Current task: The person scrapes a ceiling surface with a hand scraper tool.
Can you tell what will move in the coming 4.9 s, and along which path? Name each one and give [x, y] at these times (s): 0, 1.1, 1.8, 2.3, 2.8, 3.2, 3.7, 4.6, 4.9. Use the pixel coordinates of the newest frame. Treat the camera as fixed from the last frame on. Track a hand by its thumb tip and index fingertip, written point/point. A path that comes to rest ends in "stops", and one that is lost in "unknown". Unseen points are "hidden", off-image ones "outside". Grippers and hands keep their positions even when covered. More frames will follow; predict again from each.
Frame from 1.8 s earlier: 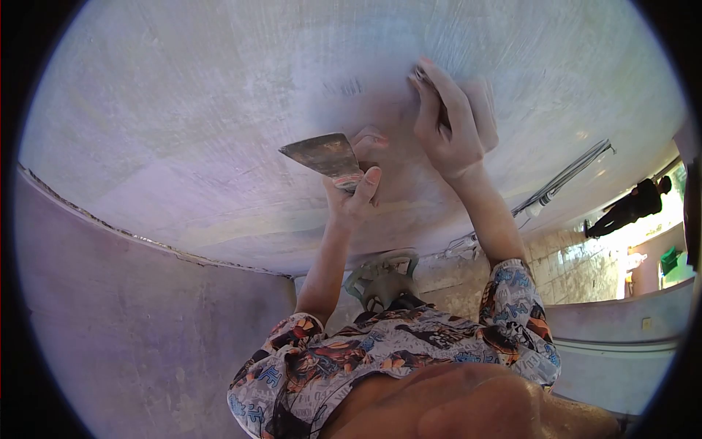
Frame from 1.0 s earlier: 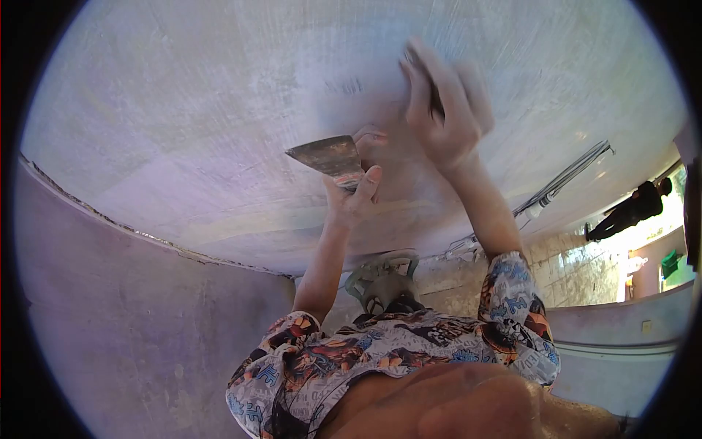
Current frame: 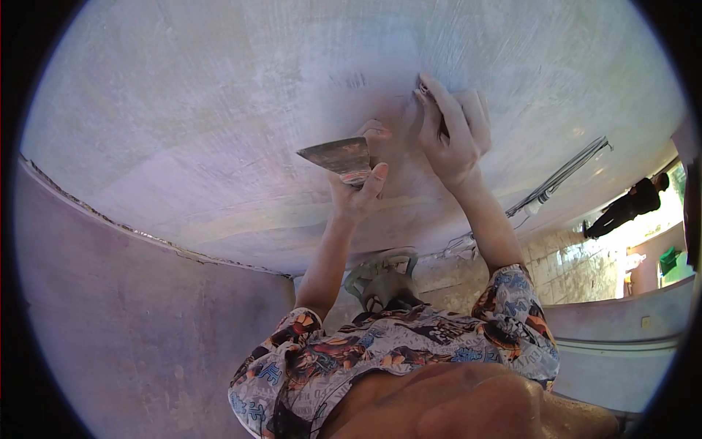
metal hand scraper: [349, 166] [335, 158] [349, 156] [339, 147] [346, 203] [362, 189] [343, 189] [397, 177] [355, 191]
folded piece of sandpaper: [439, 115] [387, 43] [421, 73] [444, 149] [392, 229] [378, 225] [367, 223] hidden hidden
left hand: [384, 163]/[379, 136] [371, 153]/[371, 139] [376, 155]/[377, 146] [367, 151]/[365, 158] [373, 210]/[368, 208] [381, 210]/[365, 211] [355, 205]/[361, 206] [114, 81]/[88, 81] [324, 212]/[301, 175]
right hand: [427, 79]/[425, 65] [401, 54]/[385, 28] [426, 78]/[410, 46] [429, 149]/[421, 131] [375, 251]/[370, 216] [362, 243]/[354, 219] [348, 241]/[346, 224] [382, 226]/[382, 217] [356, 238]/[355, 224]

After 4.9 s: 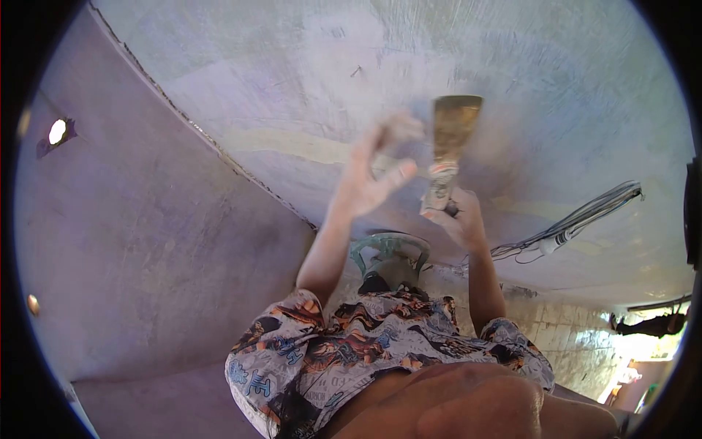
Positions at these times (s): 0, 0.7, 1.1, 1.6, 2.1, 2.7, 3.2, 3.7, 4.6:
metal hand scraper: [446, 161] [398, 137] [424, 118] [436, 135] [455, 144] [351, 92] [352, 93] [343, 90] [345, 85]
folded piece of sandpaper: hidden [486, 29] [448, 8] [464, 27] [502, 48] [474, 33] [511, 37] [498, 24] [534, 13]
left hand: [417, 162]/[405, 115] [401, 137]/[395, 135] [457, 109]/[461, 86] [466, 129]/[476, 106] [488, 152]/[498, 132] [361, 88]/[383, 94] [359, 88]/[381, 97] [348, 86]/[371, 96] [351, 80]/[374, 90]
right hand: [427, 209]/[431, 195] [503, 38]/[482, 13] [452, 24]/[438, 11] [470, 50]/[429, 17] [529, 73]/[496, 31] [478, 40]/[480, 32] [524, 45]/[526, 35] [506, 33]/[500, 18] [535, 30]/[525, 8]

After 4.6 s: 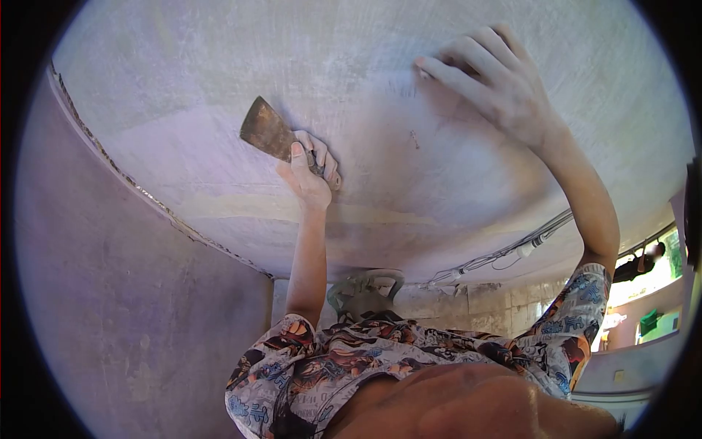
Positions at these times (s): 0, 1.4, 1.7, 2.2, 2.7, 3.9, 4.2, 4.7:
metal hand scraper: [285, 146] [304, 161] [297, 157] [288, 155] [288, 160] [309, 153] [311, 150] [314, 149]
folded piece of sandpaper: [450, 68] [410, 100] [417, 102] [488, 145] [502, 133] [499, 144] [493, 143] [492, 118]
left hand: [291, 141]/[310, 146] [314, 154]/[331, 164] [303, 151]/[323, 158] [292, 148]/[312, 156] [292, 152]/[312, 157] [316, 144]/[329, 160] [319, 142]/[331, 156] [324, 142]/[337, 155]
right hand: [450, 82]/[442, 66] [422, 117]/[418, 102] [426, 117]/[417, 99] [475, 119]/[482, 115] [493, 105]/[498, 103] [489, 120]/[496, 111] [485, 116]/[488, 112] [481, 97]/[484, 93]

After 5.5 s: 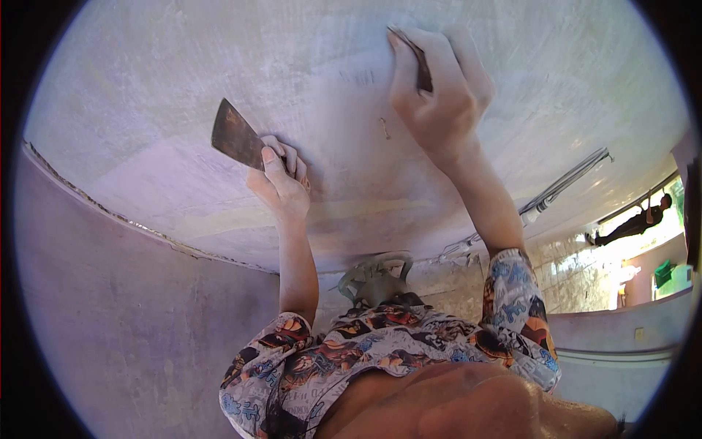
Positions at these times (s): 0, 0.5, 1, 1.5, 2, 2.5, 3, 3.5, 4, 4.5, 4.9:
metal hand scraper: [253, 150] [308, 181] [441, 167] [420, 175] [369, 189] [381, 168] [373, 166] [364, 169] [377, 132] [396, 132] [407, 134]
folded piece of sandpaper: [420, 64] [405, 225] [448, 219] [422, 220] [369, 238] [285, 235] [270, 217] [261, 196] [242, 77] [295, 60] [323, 54]
left hand: [262, 145]/[285, 155] [316, 181]/[342, 188] [306, 68]/[283, 24] [159, 17]/outside [376, 256]/[358, 217] [290, 234]/[283, 208] [255, 217]/[261, 186] [264, 199]/[257, 181] [260, 78]/[254, 59] [279, 67]/[306, 49] [291, 63]/[330, 45]
right hand: [402, 41]/[398, 32] [398, 233]/[398, 224] [433, 234]/[431, 223] [409, 229]/[408, 222] [358, 248]/[359, 234] [371, 208]/[377, 173] [370, 194]/[379, 161] [388, 181]/[390, 155] [371, 101]/[381, 87] [403, 98]/[417, 76] [419, 102]/[432, 80]

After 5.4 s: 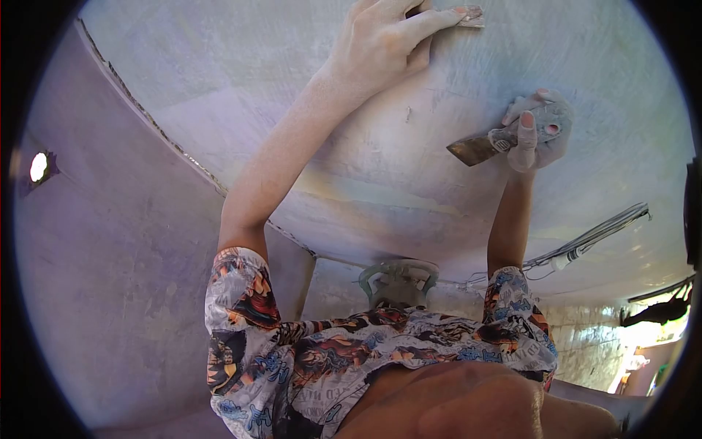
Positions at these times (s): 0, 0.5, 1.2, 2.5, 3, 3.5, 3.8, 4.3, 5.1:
metal hand scraper: [502, 138] [498, 135] [498, 139] [513, 170] [504, 148] [513, 158] [505, 153] [515, 150] [513, 148]
folded piece of sandpaper: [452, 18] [346, 58] [350, 58] [331, 94] [333, 80] [386, 49] [322, 93] [337, 54] [322, 68]
left hand: [405, 15]/[448, 6] [333, 61]/[340, 49] [353, 63]/[349, 48] [320, 92]/[336, 76] [320, 84]/[336, 64] [350, 54]/[379, 31] [316, 94]/[323, 81] [336, 51]/[330, 32] [326, 77]/[317, 62]
right hand: [523, 110]/[541, 89] [521, 107]/[538, 89] [527, 116]/[546, 95] [543, 161]/[568, 125] [535, 135]/[555, 102] [544, 143]/[570, 113] [530, 137]/[556, 106] [543, 132]/[567, 109] [548, 131]/[569, 108]

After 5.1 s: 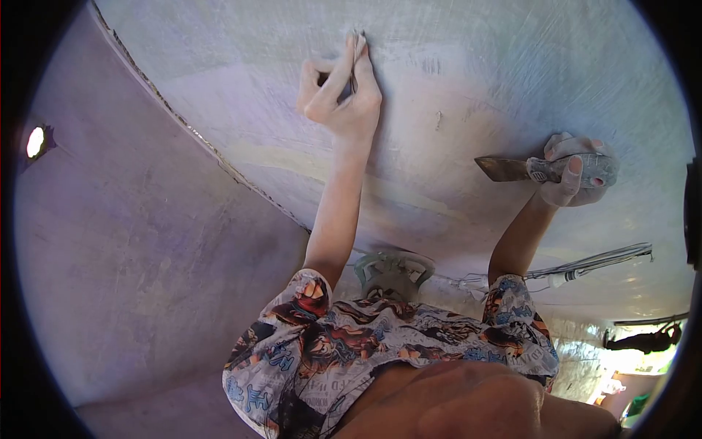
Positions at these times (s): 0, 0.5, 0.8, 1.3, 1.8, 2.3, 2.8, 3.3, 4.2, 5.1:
folded piece of sandpaper: [356, 55] [374, 117] [382, 114] [377, 66] [362, 52] [396, 115] [386, 35] [403, 120] [390, 39] [393, 109]
left hand: [358, 64]/[353, 48] [375, 101]/[368, 90] [385, 105]/[378, 93] [382, 66]/[376, 52] [368, 54]/[360, 41] [397, 101]/[394, 89] [389, 45]/[385, 28] [405, 108]/[402, 95] [399, 41]/[391, 27] [397, 105]/[391, 92]
right hand: [576, 161]/[598, 143] [573, 150]/[594, 133] [571, 151]/[591, 130] [572, 151]/[592, 130] [573, 154]/[596, 136] [578, 162]/[601, 144] [579, 148]/[600, 132] [583, 152]/[604, 135] [580, 147]/[601, 131] [577, 149]/[597, 133]

